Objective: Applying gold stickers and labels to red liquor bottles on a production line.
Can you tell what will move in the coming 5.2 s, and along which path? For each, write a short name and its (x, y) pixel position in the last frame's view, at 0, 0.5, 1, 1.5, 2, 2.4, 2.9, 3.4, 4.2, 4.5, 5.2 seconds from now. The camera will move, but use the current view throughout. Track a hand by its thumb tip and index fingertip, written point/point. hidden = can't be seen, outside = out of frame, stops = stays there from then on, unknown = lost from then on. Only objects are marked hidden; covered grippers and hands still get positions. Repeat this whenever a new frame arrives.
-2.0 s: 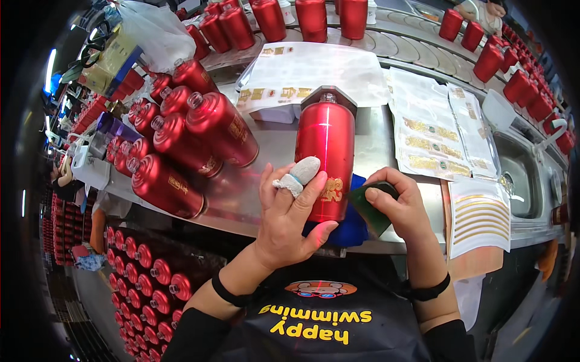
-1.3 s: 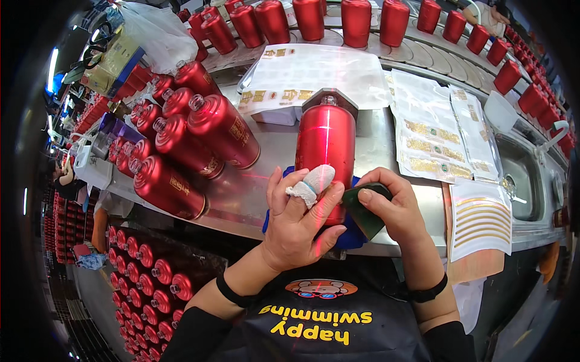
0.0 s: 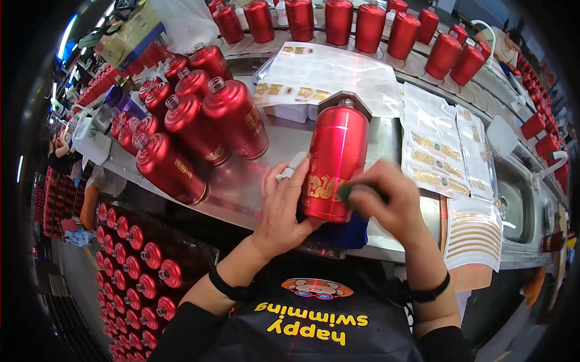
red liquor bottle with gold lettering: (336, 161) (339, 161) (338, 161) (340, 160) (343, 159) (338, 157) (337, 160) (337, 158) (327, 155) stops
dark green plastic scraper: (359, 192) (371, 168) (368, 194) (346, 205) (345, 238) (335, 219) (361, 202) (361, 205) hidden hidden hidden
thin gold sticker strip: hidden hidden hidden hidden hidden hidden hidden hidden (451, 208) (457, 204) (465, 202)
left hand: (327, 215)/(304, 157) (332, 219)/(309, 152) (335, 216)/(308, 151) (333, 216)/(306, 153) (333, 215)/(306, 159) (329, 215)/(310, 156) (332, 221)/(303, 156) (318, 226)/(328, 197) unknown
right hand: (351, 199)/(356, 183) (360, 170)/(365, 159) (350, 198)/(353, 178) (341, 211)/(338, 193) (333, 243)/(325, 223) (337, 206)/(330, 188) (366, 190)/(370, 189) (362, 195)/(365, 194) (472, 208)/(476, 197) (467, 204)/(472, 195) (475, 201)/(475, 193)

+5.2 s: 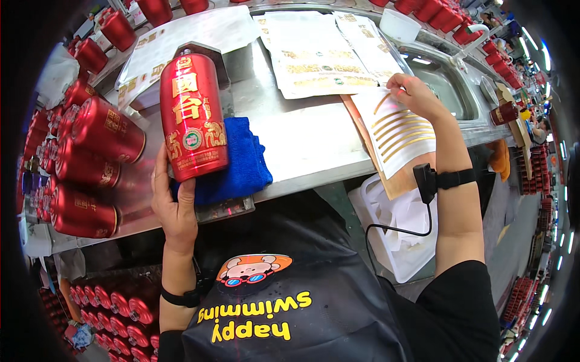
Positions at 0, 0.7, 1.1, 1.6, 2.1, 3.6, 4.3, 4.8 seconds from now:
thin gold sticker strip: (382, 100) (377, 98) (240, 162) (227, 171) (225, 163) (236, 161) (250, 159) (248, 159)
right hand: (393, 95)/(390, 89) (388, 91)/(391, 90) (255, 170)/(256, 160) (227, 177)/(230, 168) (250, 158)/(254, 154) (259, 158)/(264, 157) (260, 162)/(272, 163) (257, 159)/(270, 159)

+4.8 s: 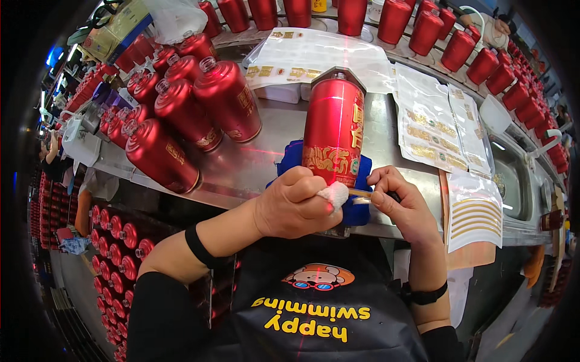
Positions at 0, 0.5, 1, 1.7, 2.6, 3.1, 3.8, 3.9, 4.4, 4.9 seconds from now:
dark green plastic scraper: (392, 196) (392, 195) (390, 193) (390, 196) (389, 194) (387, 194) (384, 194) stops
thin gold sticker strip: (358, 193) (353, 192) (346, 191) (354, 194) (353, 193) (354, 193) (343, 192) (342, 192) (341, 192) (337, 192)
left hand: (324, 210)/(331, 210) (319, 210)/(328, 212) (315, 206)/(321, 206) (316, 210)/(327, 211) (317, 209)/(330, 210) (320, 213)/(334, 213) (313, 211)/(325, 212) (314, 210)/(326, 211) (314, 208)/(325, 210) (325, 191)/(342, 167)
right hand: (371, 198)/(378, 202) (370, 196)/(378, 201) (371, 195)/(376, 201) (368, 199)/(378, 204) (367, 198)/(377, 203) (365, 196)/(376, 200) (360, 196)/(373, 199) stops

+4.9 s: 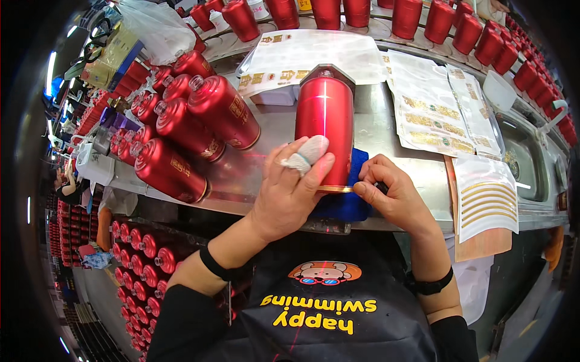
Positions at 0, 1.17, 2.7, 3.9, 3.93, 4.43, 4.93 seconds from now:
dark green plastic scraper: (381, 187) hidden (376, 193) (354, 187) (354, 187) (355, 188) (360, 188)
thin gold sticker strip: (335, 189) (323, 189) stops
left hand: (324, 189)/(335, 164) (331, 184)/(300, 141) (333, 184)/(296, 136) (325, 192)/(297, 142) (326, 191)/(298, 140) (328, 193)/(305, 143) (326, 190)/(295, 134)

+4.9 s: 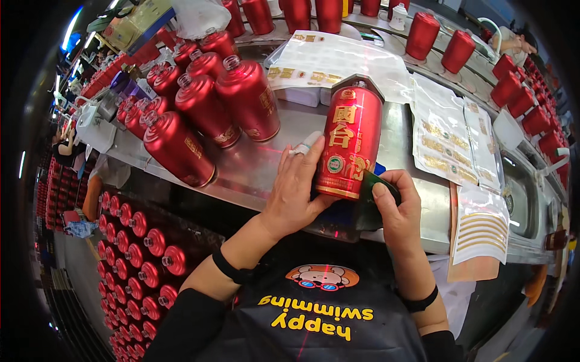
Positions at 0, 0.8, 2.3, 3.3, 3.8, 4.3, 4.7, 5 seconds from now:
dark green plastic scraper: (373, 199) (359, 228) (386, 210) (381, 213) (373, 217) (368, 216) (365, 215) (359, 212)
left hand: (340, 196)/(323, 136) (342, 198)/(328, 140) (340, 199)/(323, 143) (333, 194)/(344, 155) (323, 191)/(334, 163) (333, 202)/(336, 171) (329, 201)/(331, 172) (331, 201)/(332, 174)
right hand: (374, 186)/(377, 183) (360, 229)/(353, 212) (381, 200)/(390, 193) (376, 206)/(384, 197) (368, 208)/(376, 196) (364, 204)/(371, 192) (363, 202)/(368, 190) (359, 200)/(365, 187)

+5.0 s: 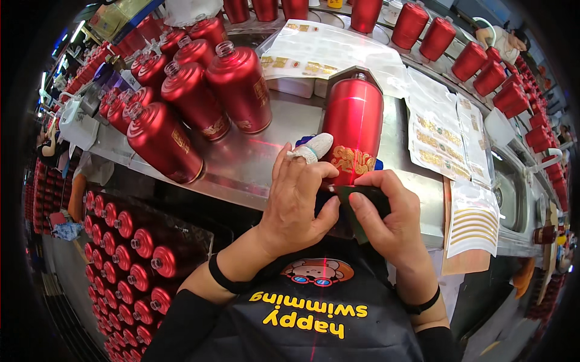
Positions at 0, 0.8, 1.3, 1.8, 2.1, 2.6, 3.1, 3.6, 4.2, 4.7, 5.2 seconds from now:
red liquor bottle with gold lettering: (353, 134) (354, 135) (354, 118) (350, 134) stops
dark green plastic scraper: (361, 209) (399, 199) (416, 210) (430, 219) (421, 215) (403, 207) (405, 206) (408, 206) (405, 204) (403, 202) (409, 204)
thin gold sticker strip: (333, 186) (356, 191) (352, 191) (380, 199) (374, 199) (363, 196) (362, 197) (364, 198) (362, 197) (375, 199) (361, 197)
left hand: (329, 198)/(333, 170) (335, 204)/(351, 162) (322, 145)/(325, 121) (332, 187)/(309, 139) (337, 195)/(316, 143) (328, 178)/(314, 138) (340, 186)/(315, 140) (343, 188)/(314, 139) (325, 203)/(328, 194) (349, 208)/(365, 198) (326, 206)/(326, 194)
right hand: (361, 197)/(366, 184) (403, 194)/(393, 193) (356, 205)/(349, 169) (414, 224)/(415, 219) (430, 208)/(436, 189) (379, 213)/(385, 207) (385, 211)/(390, 210) (388, 213)/(394, 214) (385, 208)/(391, 213) (384, 204)/(387, 211) (389, 207)/(393, 212)

